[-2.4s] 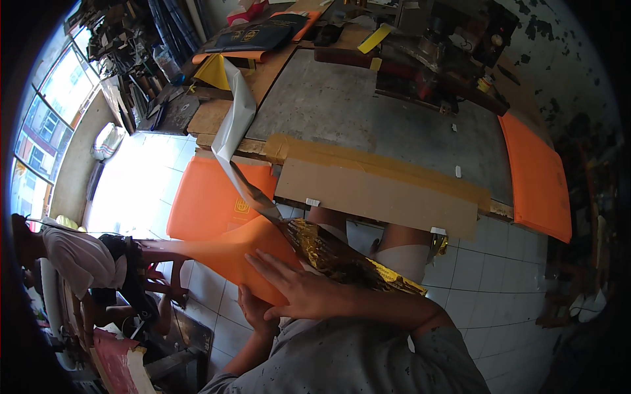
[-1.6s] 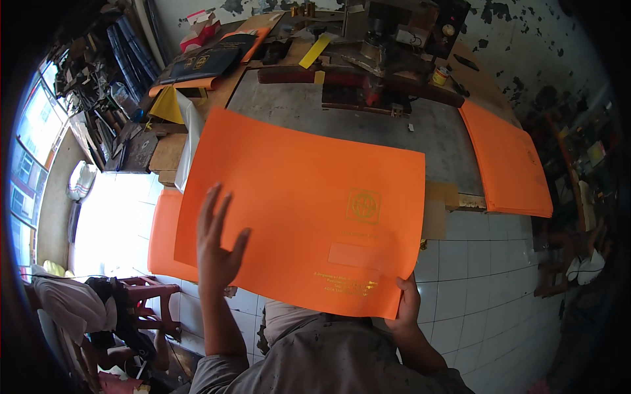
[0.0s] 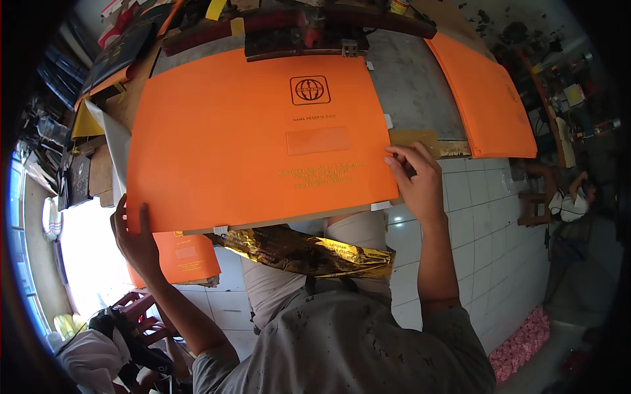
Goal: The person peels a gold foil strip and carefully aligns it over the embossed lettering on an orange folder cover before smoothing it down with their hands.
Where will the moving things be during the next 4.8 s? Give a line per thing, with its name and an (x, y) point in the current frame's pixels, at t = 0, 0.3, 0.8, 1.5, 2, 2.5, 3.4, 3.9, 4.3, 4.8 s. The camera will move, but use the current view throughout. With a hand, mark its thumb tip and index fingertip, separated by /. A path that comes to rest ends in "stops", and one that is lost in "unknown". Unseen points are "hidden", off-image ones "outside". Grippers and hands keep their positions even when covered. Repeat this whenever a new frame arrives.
left hand: (142, 206)/(127, 195) (192, 216)/(180, 191) (214, 213)/(203, 188) (229, 222)/(217, 194) (227, 220)/(217, 194) (285, 210)/(271, 179) (307, 213)/(302, 181) (313, 213)/(310, 187) stops
right hand: (388, 160)/(391, 150) (390, 173)/(387, 158) (388, 175)/(385, 157) (395, 187)/(389, 169) (395, 191)/(388, 175) (346, 172)/(347, 139) (398, 189)/(391, 175) (393, 196)/(390, 179) stops

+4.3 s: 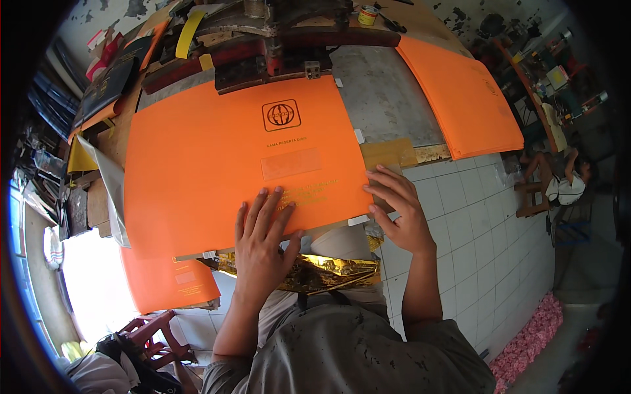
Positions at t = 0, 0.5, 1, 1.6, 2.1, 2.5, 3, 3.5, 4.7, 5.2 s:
orange folder cover: (245, 167) (244, 166) (242, 164) (242, 168) (243, 169) (242, 168) (239, 171) (241, 167) (231, 161) (231, 161)
gold foil strip: (308, 273) (308, 273) (308, 273) (308, 273) (308, 273) (308, 273) (308, 273) (308, 273) (232, 264) (220, 287)
left hand: (296, 232)/(290, 206) (296, 232)/(290, 207) (278, 237)/(272, 210) (209, 232)/(195, 208) (212, 234)/(197, 209) (210, 230)/(194, 207) (201, 224)/(194, 212) (198, 221)/(194, 217) (167, 261)/(154, 262) (159, 282)/(161, 275)
right hand: (372, 209)/(367, 191) (373, 209)/(369, 190) (370, 202)/(367, 183) (362, 195)/(360, 165) (363, 195)/(361, 166) (364, 194)/(362, 165) (366, 194)/(362, 167) (366, 195)/(364, 170) (291, 286)/(288, 260) (297, 288)/(300, 277)

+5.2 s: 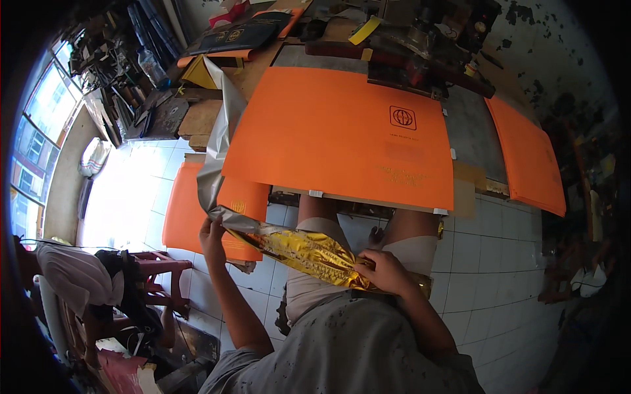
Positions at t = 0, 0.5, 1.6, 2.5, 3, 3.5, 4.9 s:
gold foil strip: (281, 243) (271, 282) (379, 157) (376, 111) (376, 106) (377, 105) (370, 102)
left hand: (218, 217)/(222, 212) (186, 224)/(196, 209) (265, 105)/(263, 86) (273, 104)/(265, 91) (278, 100)/(270, 88) (278, 98)/(270, 86) (313, 125)/(309, 107)
right hand: (356, 267)/(361, 260) (406, 321)/(412, 310) (519, 220)/(519, 226) (500, 134)/(505, 136) (498, 124)/(502, 127) (498, 123)/(502, 126) (469, 136)/(468, 132)

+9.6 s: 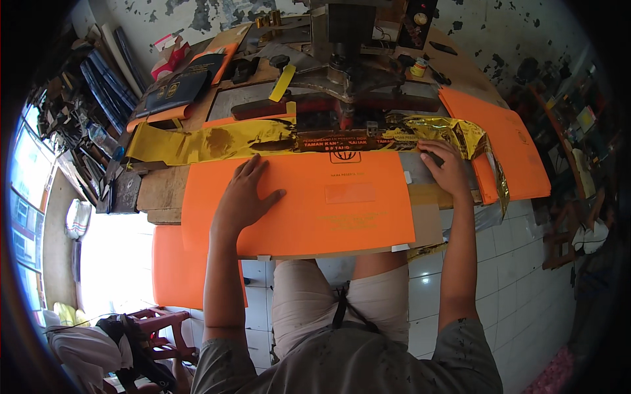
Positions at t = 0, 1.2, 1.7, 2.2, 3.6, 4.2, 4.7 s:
gold foil strip: (306, 141) (310, 142) (310, 140) (309, 142) (300, 144) (299, 138) (293, 129)
right hand: (424, 156)/(422, 148) (422, 156)/(422, 148) (422, 156)/(421, 148) (422, 156)/(421, 148) (424, 154)/(423, 146) (436, 167)/(435, 159) (429, 167)/(428, 151)

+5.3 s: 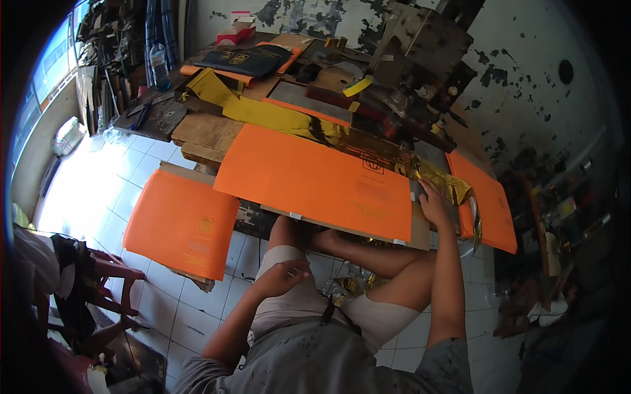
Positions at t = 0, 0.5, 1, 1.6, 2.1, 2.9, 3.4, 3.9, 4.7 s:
gold foil strip: (333, 136) (340, 139) (339, 148) (323, 189) (315, 193) (317, 196) (317, 202) (273, 255) (303, 257)
left hand: (308, 277)/(309, 268) (317, 278)/(320, 268) (393, 261)/(398, 234) (383, 274)/(393, 261) (381, 285)/(387, 270) (351, 260)/(357, 246) (335, 258)/(340, 241) (139, 264)/(158, 236) (173, 241)/(160, 228)
right hand: (423, 195)/(420, 180) (428, 195)/(429, 181) (444, 225)/(441, 214) (418, 298)/(421, 275) (422, 274)/(420, 275) (430, 283)/(430, 288) (419, 283)/(420, 287) (396, 288)/(391, 274) (420, 246)/(424, 237)

